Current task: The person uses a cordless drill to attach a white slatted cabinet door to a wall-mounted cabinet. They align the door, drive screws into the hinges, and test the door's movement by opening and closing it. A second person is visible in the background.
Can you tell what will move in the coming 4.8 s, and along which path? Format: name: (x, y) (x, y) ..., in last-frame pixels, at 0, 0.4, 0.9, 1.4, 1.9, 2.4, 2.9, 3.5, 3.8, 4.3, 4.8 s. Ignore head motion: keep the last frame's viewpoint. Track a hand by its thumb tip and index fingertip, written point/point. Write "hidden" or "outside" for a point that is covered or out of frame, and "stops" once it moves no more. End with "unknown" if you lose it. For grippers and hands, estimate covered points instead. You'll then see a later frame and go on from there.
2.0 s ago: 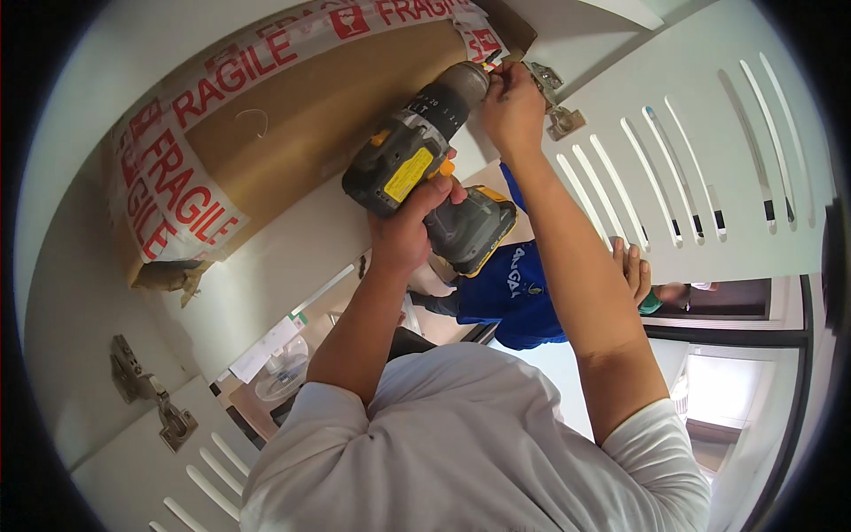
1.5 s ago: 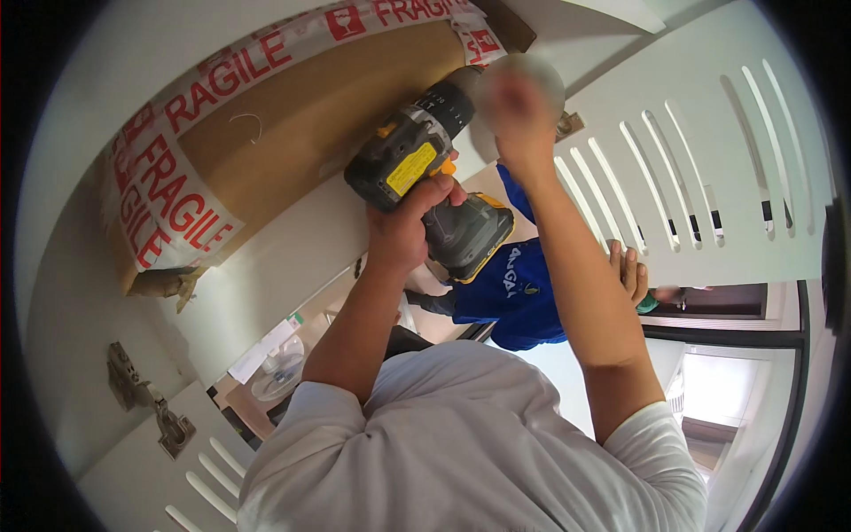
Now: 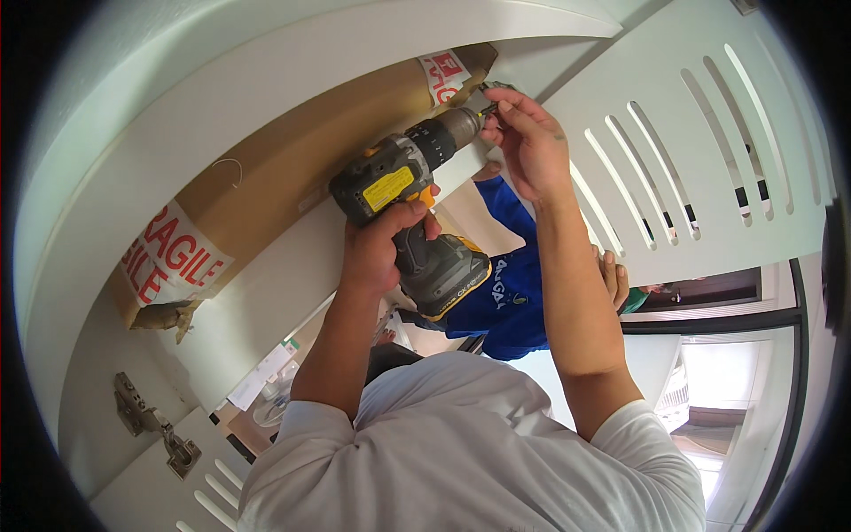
black and yellow cordless drill: (403, 202) (400, 202) (400, 198) (413, 185) (413, 189) (415, 188) (424, 182) (428, 179) stops
white slatted cabinet door with keys: (678, 153) (678, 153) (678, 153) (656, 166) (650, 174) stops
left hand: (416, 210)/(420, 176) (413, 208)/(420, 175) (410, 201)/(415, 170) (426, 184)/(429, 157) (429, 184)/(431, 156) (427, 184)/(432, 157) (443, 175)/(442, 155) (445, 172)/(442, 150) stops
right hand: (505, 105)/(487, 94) (512, 97)/(488, 87) (544, 149)/(532, 137) (692, 272)/(695, 240) (666, 257)/(667, 232) (667, 262)/(668, 235) (664, 264)/(667, 236) unknown

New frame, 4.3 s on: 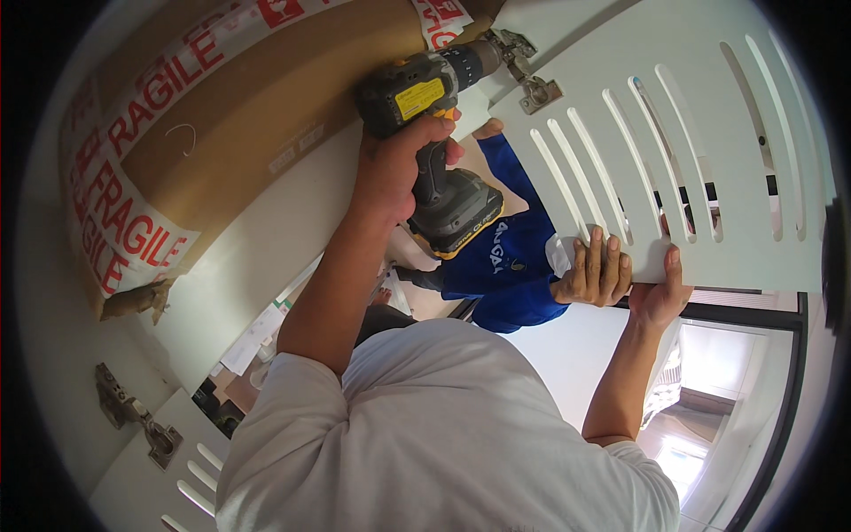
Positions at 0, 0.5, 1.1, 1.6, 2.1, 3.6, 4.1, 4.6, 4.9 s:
white slatted cabinet door with keys: (672, 154) (671, 154) (669, 152) (664, 151) (657, 150) (670, 152) (672, 151) (679, 146) (678, 129)
left hand: (443, 126)/(444, 102) (444, 122)/(445, 100) (444, 120)/(445, 100) (442, 121)/(440, 98) (436, 121)/(439, 102) (441, 115)/(441, 102) (439, 110)/(442, 94) (434, 108)/(441, 92) (429, 120)/(435, 104)
right hand: (678, 251)/(682, 220) (676, 251)/(683, 219) (671, 251)/(675, 219) (670, 253)/(675, 223) (664, 252)/(673, 223) (655, 251)/(663, 228) (655, 248)/(667, 226) (658, 243)/(663, 224) (655, 242)/(659, 216)

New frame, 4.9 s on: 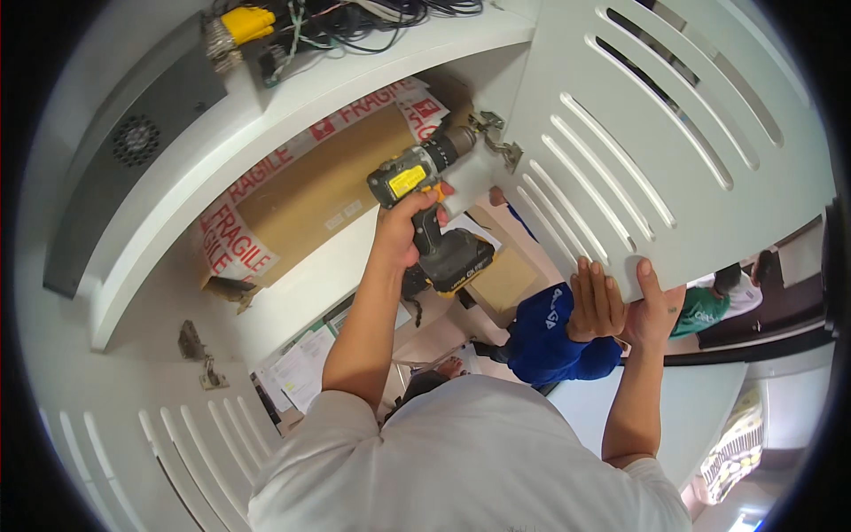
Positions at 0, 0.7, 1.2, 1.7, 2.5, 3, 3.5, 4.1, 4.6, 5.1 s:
black and yellow cordless drill: (422, 202) (411, 352) (385, 372) (390, 382) hidden hidden (390, 370) (389, 376) (392, 373) (385, 372)
white slatted cabinet door with keys: (652, 144) (610, 167) (448, 149) (433, 150) outside stops
white slatted cabinet door: (160, 450) (160, 450) (160, 450) (160, 450) (126, 454) (108, 469) (72, 290) (72, 232) (76, 285) (76, 285)
left hand: (431, 191)/(439, 179) (426, 364)/(430, 347) (397, 380)/(395, 368) (400, 391)/(399, 381) (392, 392)/(389, 379) (388, 395)/(386, 384) (399, 383)/(395, 378) (398, 389)/(394, 382) (400, 387)/(396, 380) (394, 385)/(389, 376)
right hand: (645, 261)/(657, 238) (509, 324)/(551, 256) (397, 259)/(407, 193) (373, 228)/(378, 161) unknown

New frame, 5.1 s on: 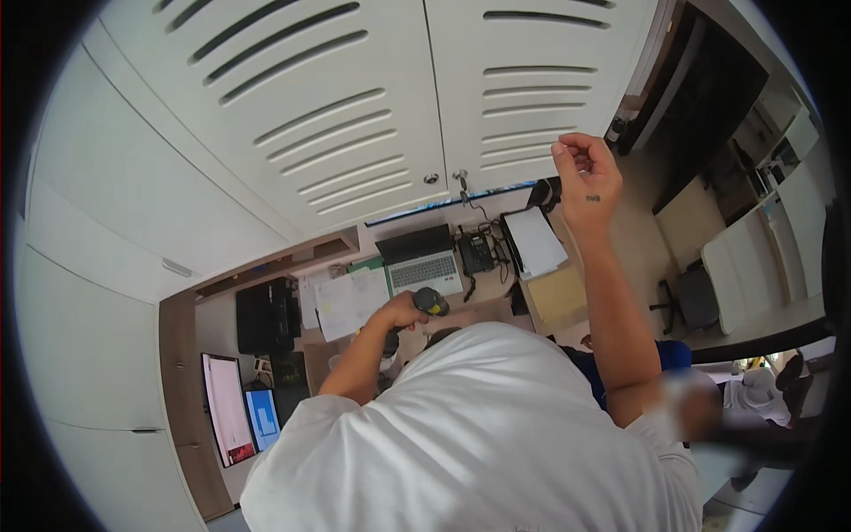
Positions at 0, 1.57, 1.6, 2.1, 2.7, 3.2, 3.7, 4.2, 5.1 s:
black and yellow cordless drill: (423, 307) (427, 312) (428, 312) (426, 321) (427, 323) (438, 311) (451, 296) hidden hidden
white slatted cabinet door: (312, 100) (312, 100) (312, 100) (312, 100) (308, 78) (273, 90) (238, 105) (223, 92) (105, 192)
left hand: (426, 321)/(424, 314) (430, 328)/(429, 320) (430, 328)/(428, 321) (429, 337)/(428, 324) (430, 339)/(430, 325) (435, 329)/(439, 307) (427, 329)/(429, 305) (431, 318)/(433, 292) (436, 311)/(435, 284)
right hand: (556, 146)/(563, 140) (344, 66)/(332, 30) (348, 65)/(338, 29) (403, 174)/(386, 136) (408, 190)/(397, 134) (408, 269)/(386, 198) (396, 315)/(358, 247) (331, 242)/(360, 110) (235, 347)/(159, 359)

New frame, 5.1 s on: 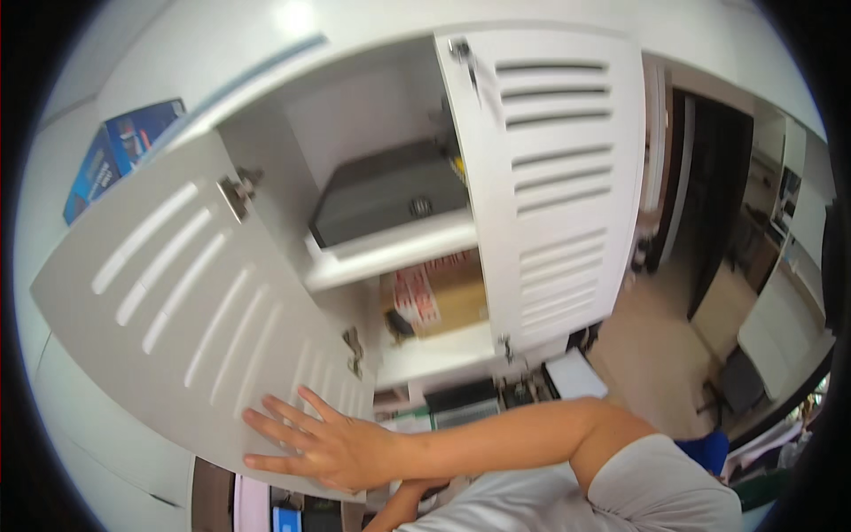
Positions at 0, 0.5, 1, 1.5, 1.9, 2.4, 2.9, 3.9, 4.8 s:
black and yellow cordless drill: hidden (534, 385) (512, 58) outside hidden hidden hidden (475, 299) (386, 315)
white slatted cabinet door with keys: (556, 184) (556, 184) (556, 184) (556, 184) (556, 184) (557, 210) (566, 240) (680, 257) (574, 186)
white slatted cabinet door: (206, 313) (263, 317) stops
left hand: (481, 453)/(481, 430) (544, 412)/(549, 372) outside outside outside unknown
right hand: (310, 465)/(246, 458) (503, 520)/outside (709, 413)/(753, 368) (584, 327)/(598, 292) (523, 290)/(536, 248) (500, 323)/(488, 299) (509, 350)/(514, 329) (653, 395)/(659, 380) (493, 339)/(501, 332)

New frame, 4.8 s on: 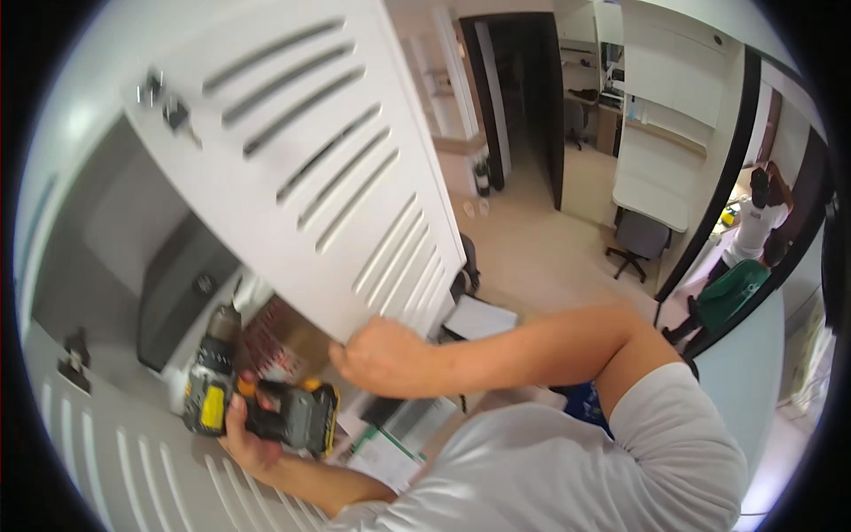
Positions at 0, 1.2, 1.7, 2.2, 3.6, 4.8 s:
black and yellow cordless drill: (246, 403) (207, 401) (202, 401) (201, 400) (273, 451) (315, 436)
white slatted cabinet door with keys: (326, 180) (317, 218) (314, 227) (318, 230) (364, 251) (322, 185)
left hand: (234, 397)/(221, 370) (201, 386)/(195, 366) (188, 387)/(187, 368) (184, 388)/(187, 373) (267, 444)/(242, 420) (316, 438)/(284, 416)
right hand: (353, 364)/(356, 352) (329, 374)/(332, 361) (313, 363)/(317, 348) (318, 367)/(320, 351) (331, 311)/(330, 308) (351, 374)/(351, 363)

